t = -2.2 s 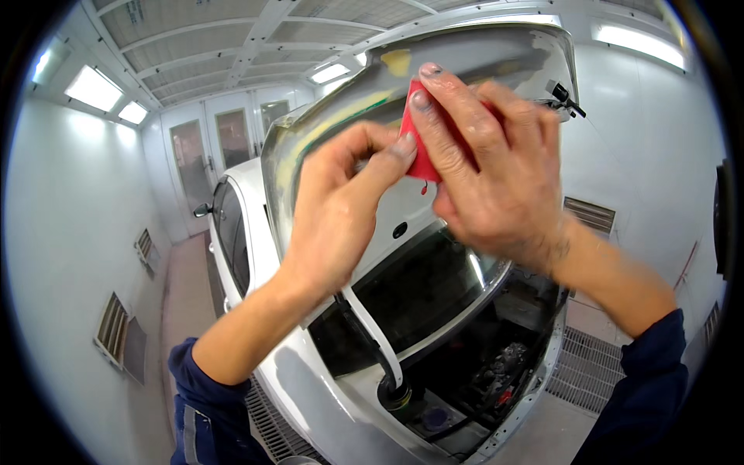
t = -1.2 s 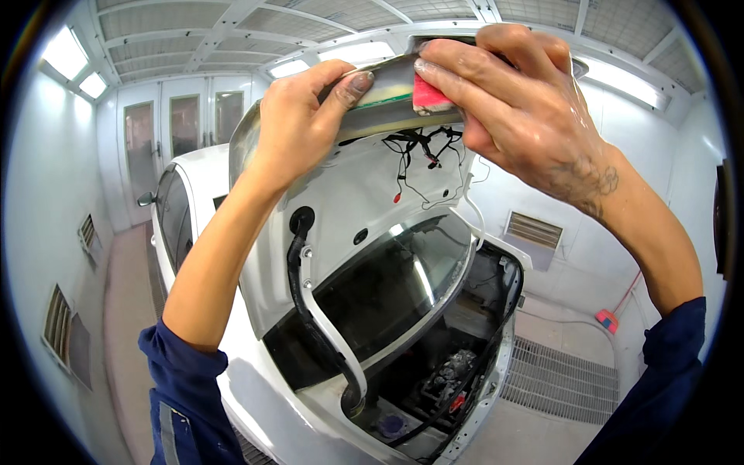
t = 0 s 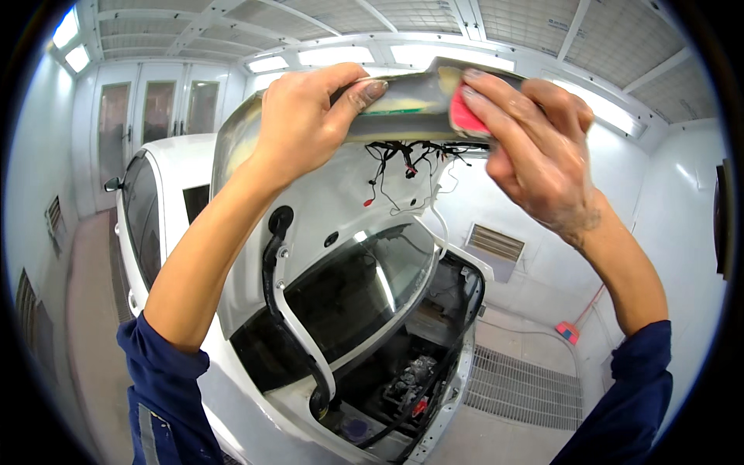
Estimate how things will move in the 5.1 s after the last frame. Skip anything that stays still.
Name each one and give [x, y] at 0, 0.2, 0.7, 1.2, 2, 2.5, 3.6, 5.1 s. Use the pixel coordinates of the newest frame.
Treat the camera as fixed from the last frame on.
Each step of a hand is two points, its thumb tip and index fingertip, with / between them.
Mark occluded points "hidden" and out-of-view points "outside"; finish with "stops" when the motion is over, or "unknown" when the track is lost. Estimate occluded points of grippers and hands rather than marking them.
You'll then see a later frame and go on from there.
red and grey sanding pad: [472, 109] [466, 108] [409, 84] [366, 87] [426, 75] [475, 128] [451, 107] [437, 264]
left hand: [376, 88]/[355, 90] [373, 86]/[355, 88] [358, 90]/[363, 85] [348, 88]/[359, 76] [346, 88]/[356, 76] [365, 84]/[353, 92] [355, 82]/[352, 79] [463, 313]/[425, 208]
right hand: [480, 143]/[469, 95] [493, 142]/[473, 93] [430, 130]/[412, 77] [423, 123]/[389, 78] [467, 132]/[426, 82] [482, 162]/[456, 120] [480, 146]/[459, 101] [441, 309]/[454, 255]

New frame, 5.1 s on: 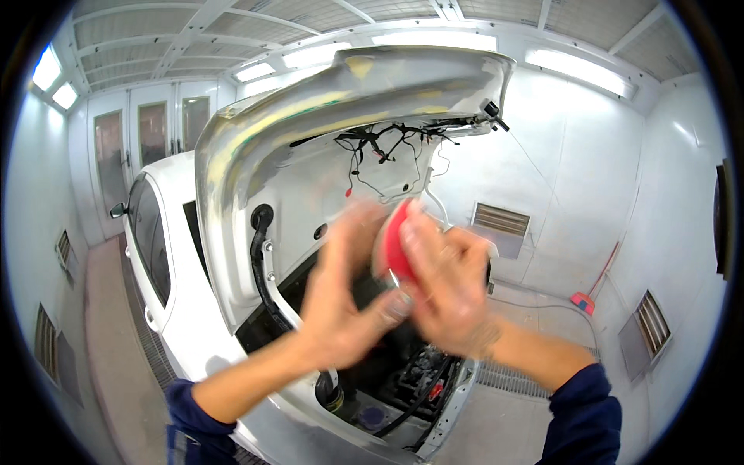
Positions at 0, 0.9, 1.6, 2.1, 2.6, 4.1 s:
red and grey sanding pad: [398, 242] [413, 99] [416, 96] [432, 90] [348, 209] [407, 191]
left hand: [414, 286]/[370, 189] [400, 90]/[420, 88] [400, 95]/[426, 93] [426, 80]/[451, 80] [361, 197]/[343, 189] [306, 171]/[285, 100]
right hand: [412, 286]/[408, 231] outside outside [438, 463]/[434, 463] [448, 399]/[451, 397] [434, 171]/[436, 169]

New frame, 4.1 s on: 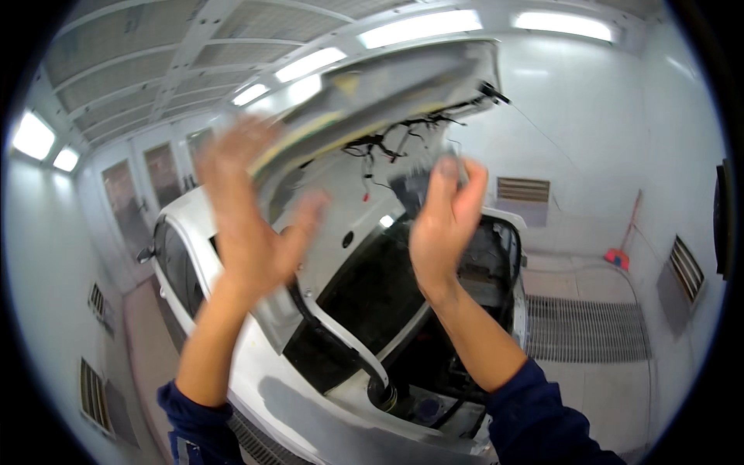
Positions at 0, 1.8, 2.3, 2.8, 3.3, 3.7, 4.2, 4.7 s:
red and grey sanding pad: [421, 188] [449, 97] [441, 110] [419, 115] [450, 101] [471, 84] [457, 93] [403, 101]
left hand: [319, 192]/[284, 131] [302, 105]/[286, 130] [298, 106]/[280, 132] [293, 108]/[275, 135] stops
right hand: [443, 164]/[445, 161] [447, 87]/[447, 99] [435, 88]/[439, 102] [421, 89]/[425, 100] [451, 78]/[449, 86] [461, 77]/[463, 85] [450, 77]/[456, 87] [419, 93]/[423, 92]

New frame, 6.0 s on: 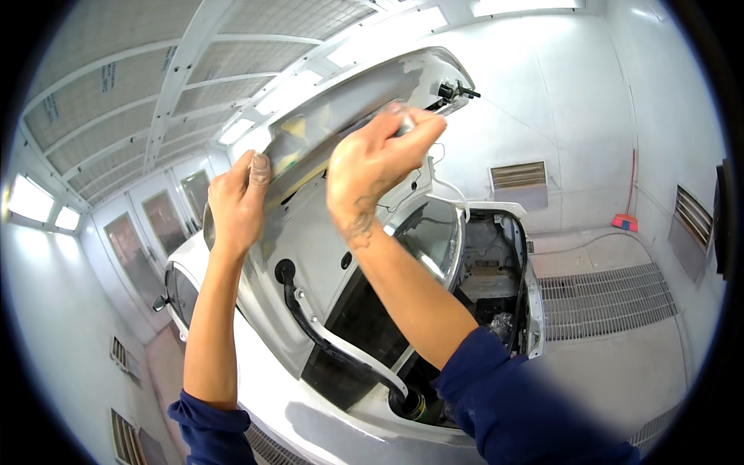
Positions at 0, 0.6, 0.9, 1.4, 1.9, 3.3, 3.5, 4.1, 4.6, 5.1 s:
red and grey sanding pad: [401, 122] [457, 235] [490, 295] [467, 188] [401, 129] [412, 131] [391, 137] [402, 128] [346, 164] [409, 125]
left hand: [264, 156]/[254, 180] [350, 202]/[345, 150] [433, 135]/[427, 83] [307, 187]/[316, 136] [249, 153]/[241, 163] [264, 147]/[249, 173] stops
right hand: [375, 124]/[382, 126] [466, 217]/[464, 215] [474, 307]/[483, 279] [461, 190]/[458, 155] [379, 152]/[368, 133] [382, 147]/[370, 127] [376, 152]/[360, 137] [385, 149]/[369, 130] [336, 194]/[313, 174] [392, 140]/[375, 123]

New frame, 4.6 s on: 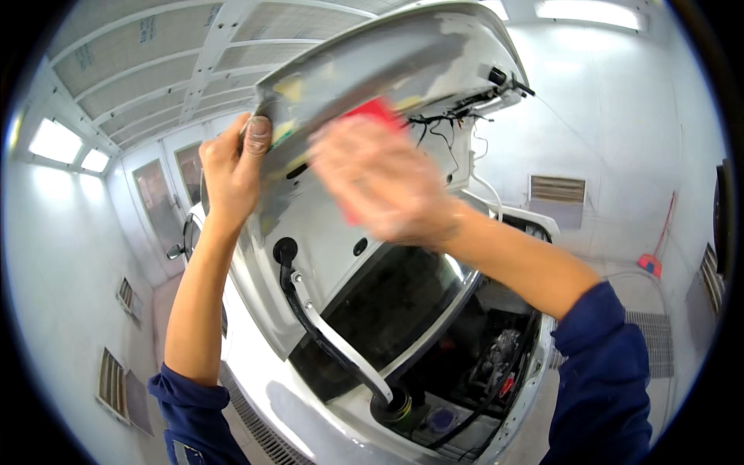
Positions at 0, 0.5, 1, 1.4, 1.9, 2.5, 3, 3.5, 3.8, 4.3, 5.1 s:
red and grey sanding pad: [363, 145] [449, 110] [385, 120] [316, 140] [280, 164] [267, 232] [258, 198] [379, 401] outside outside outside
left hand: [265, 118]/[254, 143] [269, 119]/[257, 143] [257, 115]/[252, 148] [247, 114]/[244, 153] [247, 115]/[250, 149] [249, 114]/[257, 148] [248, 100]/[263, 137] unknown
right hand: [346, 179]/[319, 152] [425, 125]/[405, 100] [376, 141]/[339, 129] [335, 172]/[297, 161] [300, 195]/[272, 187] [275, 252]/[252, 238] [274, 244]/[252, 233] [400, 403]/[368, 390] outside outside outside

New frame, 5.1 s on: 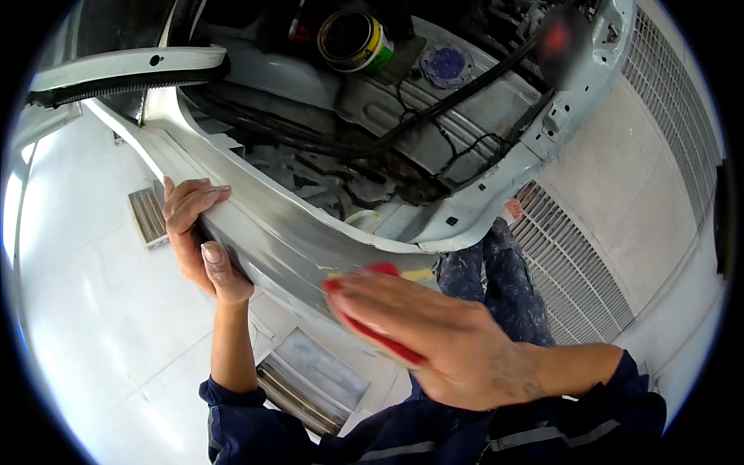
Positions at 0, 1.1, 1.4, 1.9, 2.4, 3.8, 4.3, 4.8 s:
red and grey sanding pad: [372, 314] [328, 301] [299, 284] [247, 225] [188, 155] [365, 243] [271, 199] [308, 215]
left hand: [214, 248]/[208, 193] [197, 265]/[168, 205] [205, 270]/[174, 207] [207, 271]/[176, 221] [222, 267]/[181, 224] [236, 219]/[203, 192] [232, 230]/[200, 203] [239, 218]/[204, 193]
right hand: [383, 345]/[343, 285] [330, 330]/[295, 268] [302, 301]/[265, 237] [266, 242]/[241, 205] [210, 174]/[194, 149] [365, 251]/[351, 220] [279, 207]/[272, 193] [288, 205]/[293, 197]

